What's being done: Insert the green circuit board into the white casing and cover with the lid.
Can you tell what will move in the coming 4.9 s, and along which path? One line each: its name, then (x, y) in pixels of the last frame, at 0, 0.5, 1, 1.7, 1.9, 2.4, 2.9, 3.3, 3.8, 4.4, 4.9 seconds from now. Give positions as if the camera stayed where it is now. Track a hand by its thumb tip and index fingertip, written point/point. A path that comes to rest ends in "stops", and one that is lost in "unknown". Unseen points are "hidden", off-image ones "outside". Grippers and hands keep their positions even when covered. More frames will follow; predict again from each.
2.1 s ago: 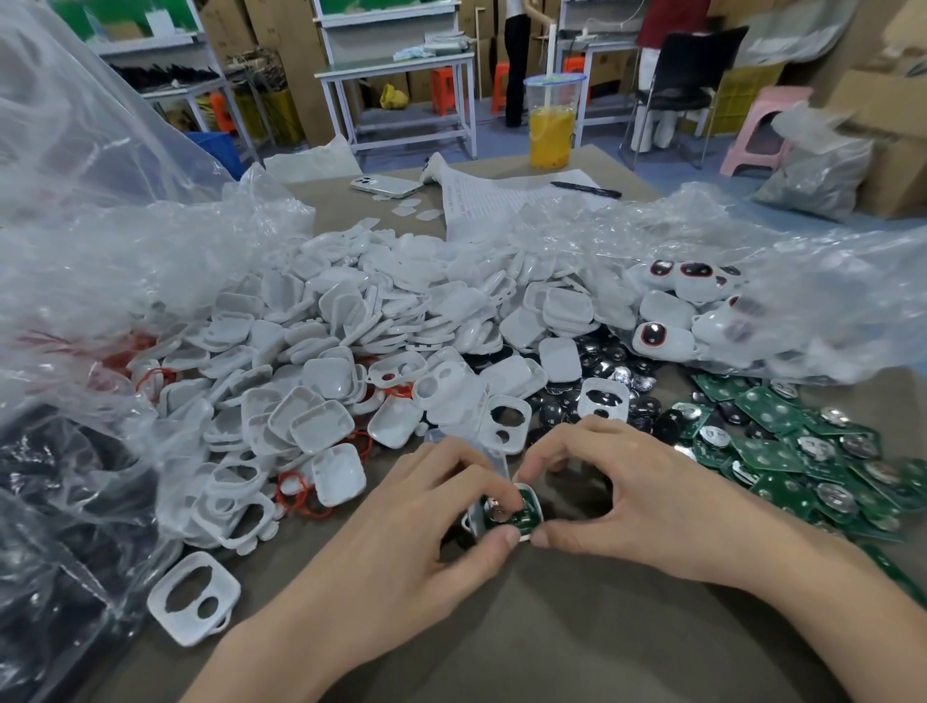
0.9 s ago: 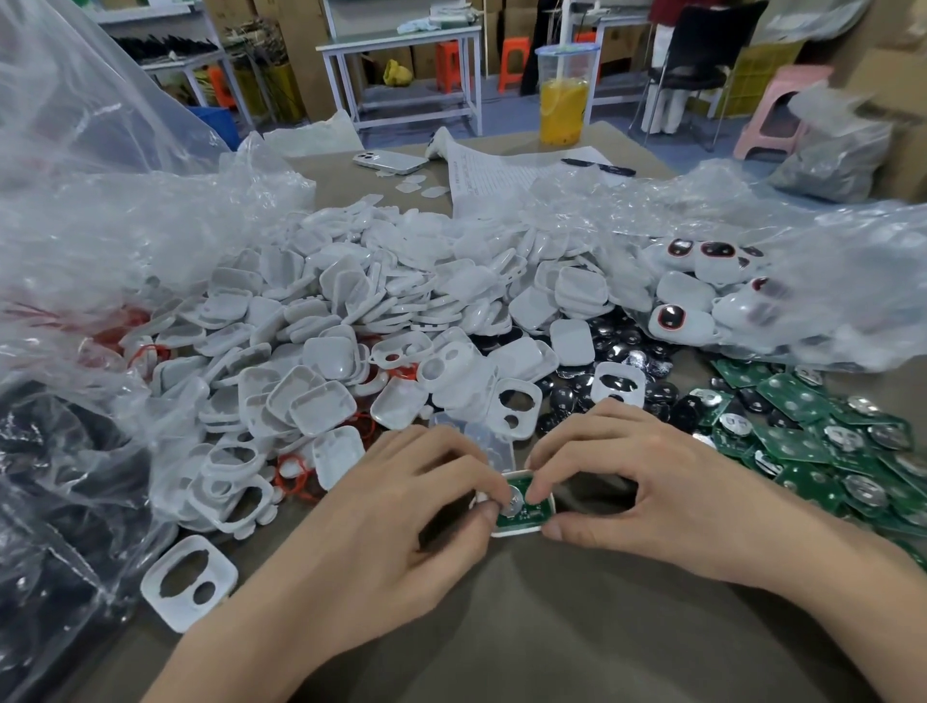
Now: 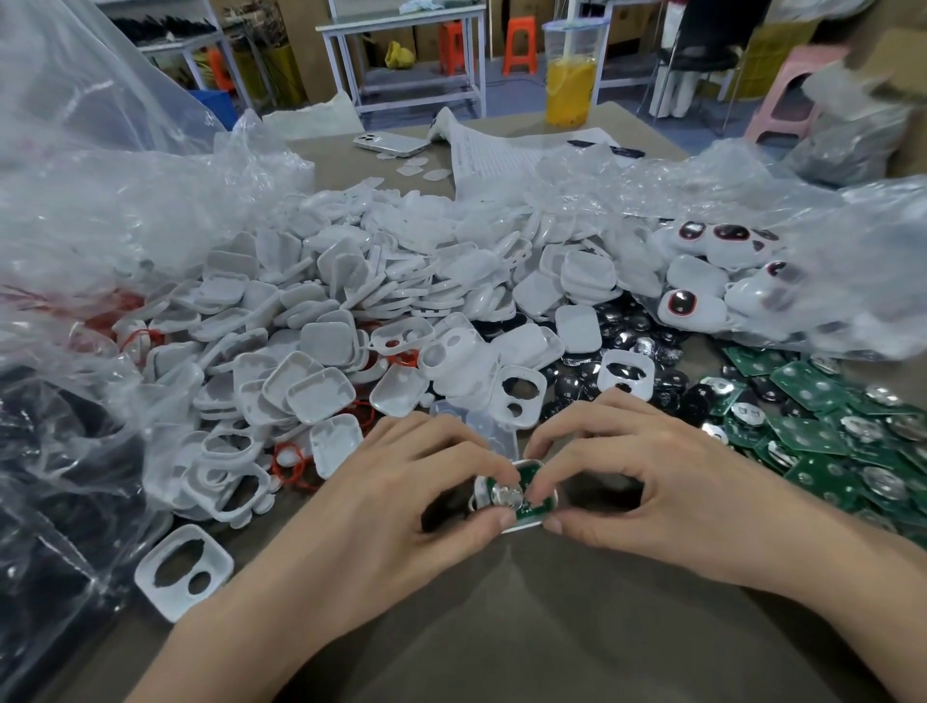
left hand: (514, 515)/(520, 486) (518, 515)/(524, 489) (512, 517)/(522, 485) (517, 505)/(519, 480) (518, 504)/(524, 484) (477, 448)/(487, 437) (485, 465)/(495, 463) (458, 480)/(506, 497) (467, 495)/(508, 509) (402, 409)/(441, 401) (374, 386)/(393, 350)
right hand: (547, 531)/(526, 508) (552, 541)/(533, 472) (551, 536)/(536, 475) (554, 539)/(529, 469) (557, 539)/(530, 466) (547, 534)/(537, 490) (548, 531)/(525, 504) (546, 529)/(523, 502) (544, 523)/(521, 498) (593, 402)/(585, 350) (613, 351)/(596, 306)

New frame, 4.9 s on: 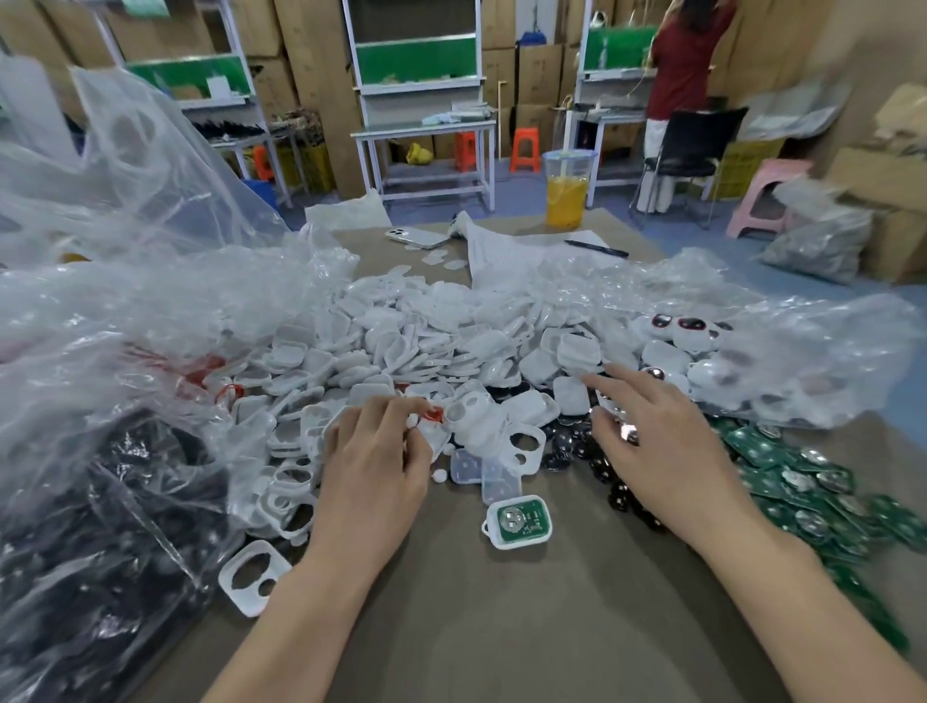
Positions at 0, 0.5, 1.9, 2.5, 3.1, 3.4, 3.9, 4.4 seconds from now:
plain white plastic lid: hidden hidden (474, 404) (481, 403) (498, 406) (507, 418) (495, 432) (431, 444)
left hand: (408, 436)/(424, 408) (403, 406)/(415, 385) (479, 429)/(469, 383) (462, 399)/(475, 372) (489, 420)/(498, 389) (500, 438)/(508, 400) (499, 455)/(502, 419) (442, 468)/(433, 440)
right hand: (595, 414)/(582, 379) (524, 407)/(527, 391) (498, 390)/(479, 377) (500, 404)/(496, 392) (501, 396)/(498, 388) (502, 406)/(490, 390) (512, 422)/(478, 384) (516, 542)/(501, 507)

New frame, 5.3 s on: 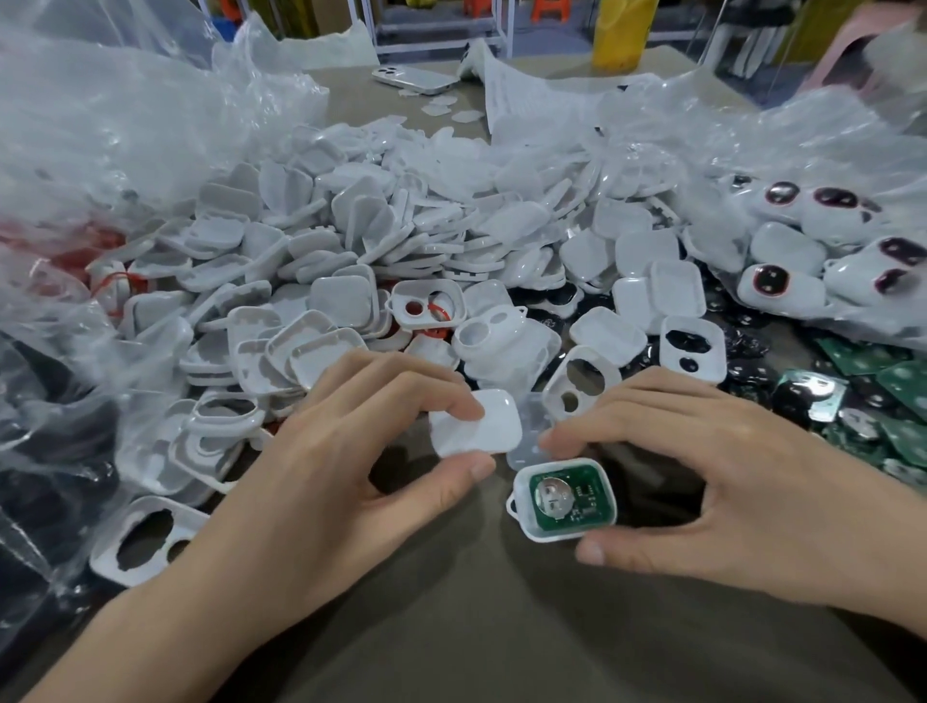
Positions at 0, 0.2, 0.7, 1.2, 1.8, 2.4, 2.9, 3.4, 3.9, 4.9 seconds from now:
white casing with keyring loop: (563, 500) (563, 500) (564, 501) (563, 503) (549, 506) (539, 509) (541, 509) (538, 505) (535, 509) (536, 522)
plain white plastic lid: (477, 423) (450, 408) (451, 407) (470, 423) (531, 487) (532, 496) (539, 498) (537, 496) (533, 499) (534, 512)
left hand: (484, 464)/(476, 421) (464, 445)/(455, 406) (460, 445)/(452, 404) (482, 463)/(474, 420) (540, 530)/(530, 486) (538, 539)/(540, 507) (545, 535)/(552, 516) (544, 531)/(542, 517) (545, 528)/(532, 519) (564, 552)/(547, 528)
right hand: (575, 565)/(538, 459) (589, 583)/(538, 451) (591, 559)/(586, 515) (596, 573)/(570, 485) (565, 581)/(539, 439) (563, 567)/(543, 467) (567, 542)/(544, 485) (565, 535)/(554, 504) (557, 532)/(538, 520) (550, 511)/(535, 479)

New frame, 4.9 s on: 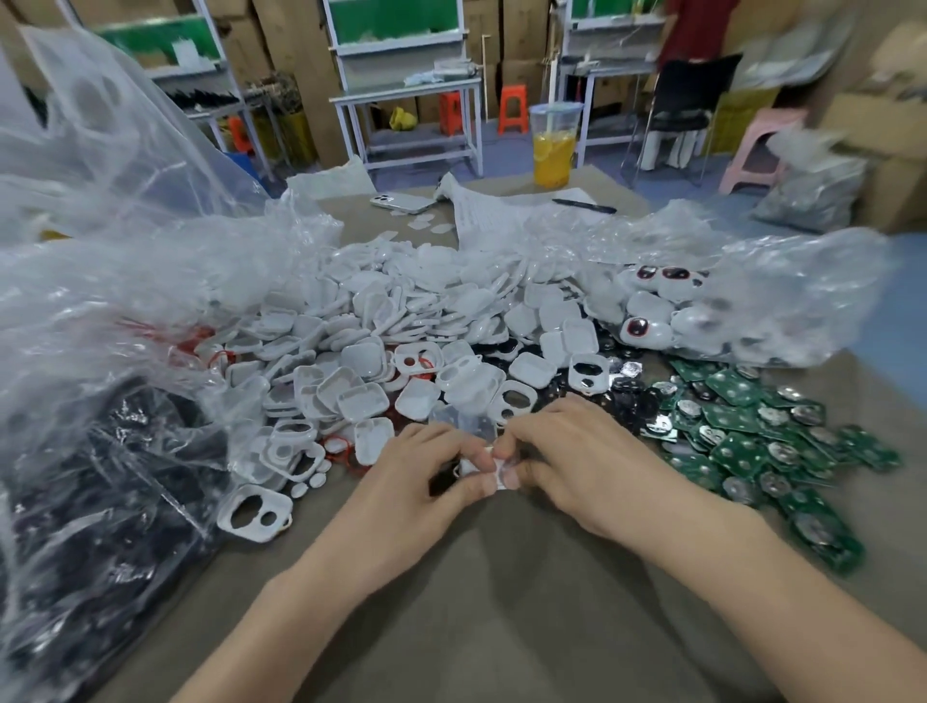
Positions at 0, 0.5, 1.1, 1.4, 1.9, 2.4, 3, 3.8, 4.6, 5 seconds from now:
white casing with keyring loop: (488, 473) (489, 421) (489, 388) (482, 386) (474, 386) (479, 389) (485, 390) (486, 393) (500, 439) (501, 466)
plain white plastic lid: (487, 467) (488, 415) (488, 383) (481, 382) (474, 384) (479, 388) (485, 389) (486, 392) (499, 435) (499, 461)
left hand: (502, 482)/(493, 472) (487, 427)/(493, 406) (487, 409)/(495, 394) (472, 369)/(474, 363) (453, 374)/(468, 371) (460, 377)/(471, 379) (478, 378)/(482, 372) (479, 375)/(482, 382) (503, 455)/(497, 422) (499, 475)/(504, 449)
right hand: (497, 468)/(489, 452) (502, 434)/(487, 403) (508, 363)/(489, 367) (503, 369)/(489, 370) (495, 373)/(485, 364) (500, 372)/(491, 368) (486, 391)/(492, 379) (490, 390)/(496, 381) (502, 425)/(501, 416) (507, 502)/(481, 403)

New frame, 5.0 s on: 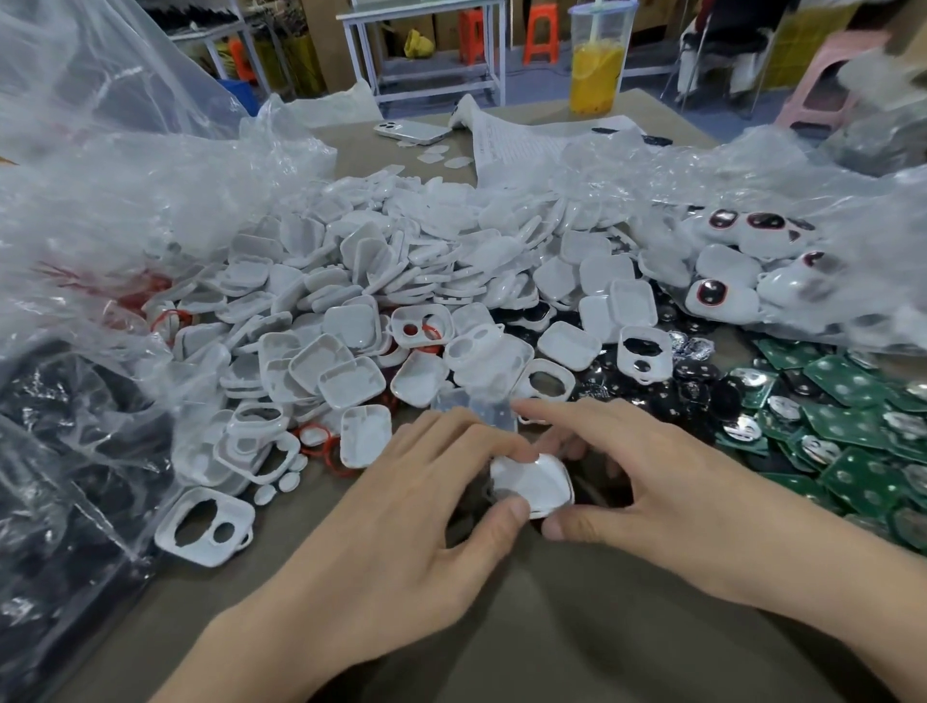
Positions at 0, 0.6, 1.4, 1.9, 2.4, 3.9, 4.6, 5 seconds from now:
green circuit board with coin battery: hidden hidden (500, 424) (497, 406) (498, 397) (533, 400) (548, 380) (549, 364)
plain white plastic lid: (529, 481) (433, 422) (498, 425) (496, 405) (494, 394) (522, 404) (415, 372) hidden
left hand: (529, 504)/(535, 464) (430, 450)/(425, 409) (465, 387)/(497, 419) (492, 421)/(499, 415) (490, 417)/(493, 412) (513, 433)/(527, 365) (388, 372)/(403, 334) (538, 386)/(533, 327)
right hand: (537, 534)/(507, 400) (554, 536)/(515, 401) (524, 419)/(511, 402) (527, 407)/(519, 388) (519, 402)/(530, 395) (526, 424)/(504, 357) (562, 366)/(527, 345) (575, 344)/(536, 332)

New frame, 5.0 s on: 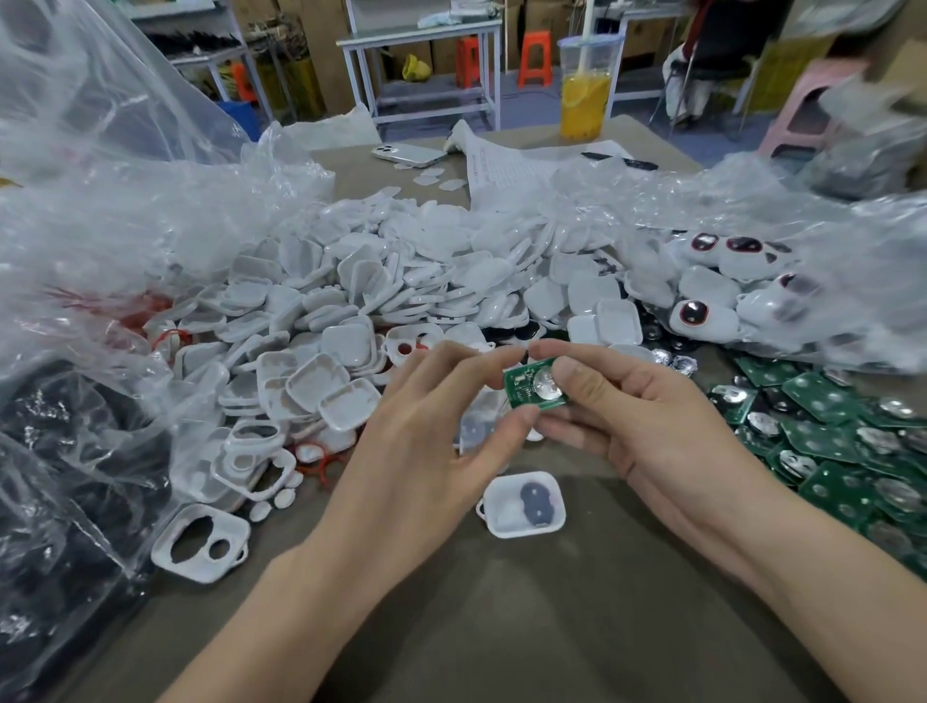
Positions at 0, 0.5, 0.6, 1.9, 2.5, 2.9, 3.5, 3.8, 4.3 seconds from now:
green circuit board with coin battery: (537, 384) (515, 396) (522, 403) (527, 392) (507, 482) (524, 500) (535, 499) stops
left hand: (526, 405)/(521, 348) (487, 385)/(497, 384) (489, 393)/(503, 395) (501, 389)/(528, 374) (506, 511)/(522, 490) (519, 525)/(536, 504) (531, 525)/(548, 511) stops
right hand: (562, 366)/(525, 352) (536, 396)/(513, 385) (544, 393)/(516, 387) (551, 381)/(533, 388) (554, 542)/(527, 449) (552, 548)/(516, 457) (556, 546)/(523, 467) (555, 545)/(522, 468) (554, 551)/(534, 478)

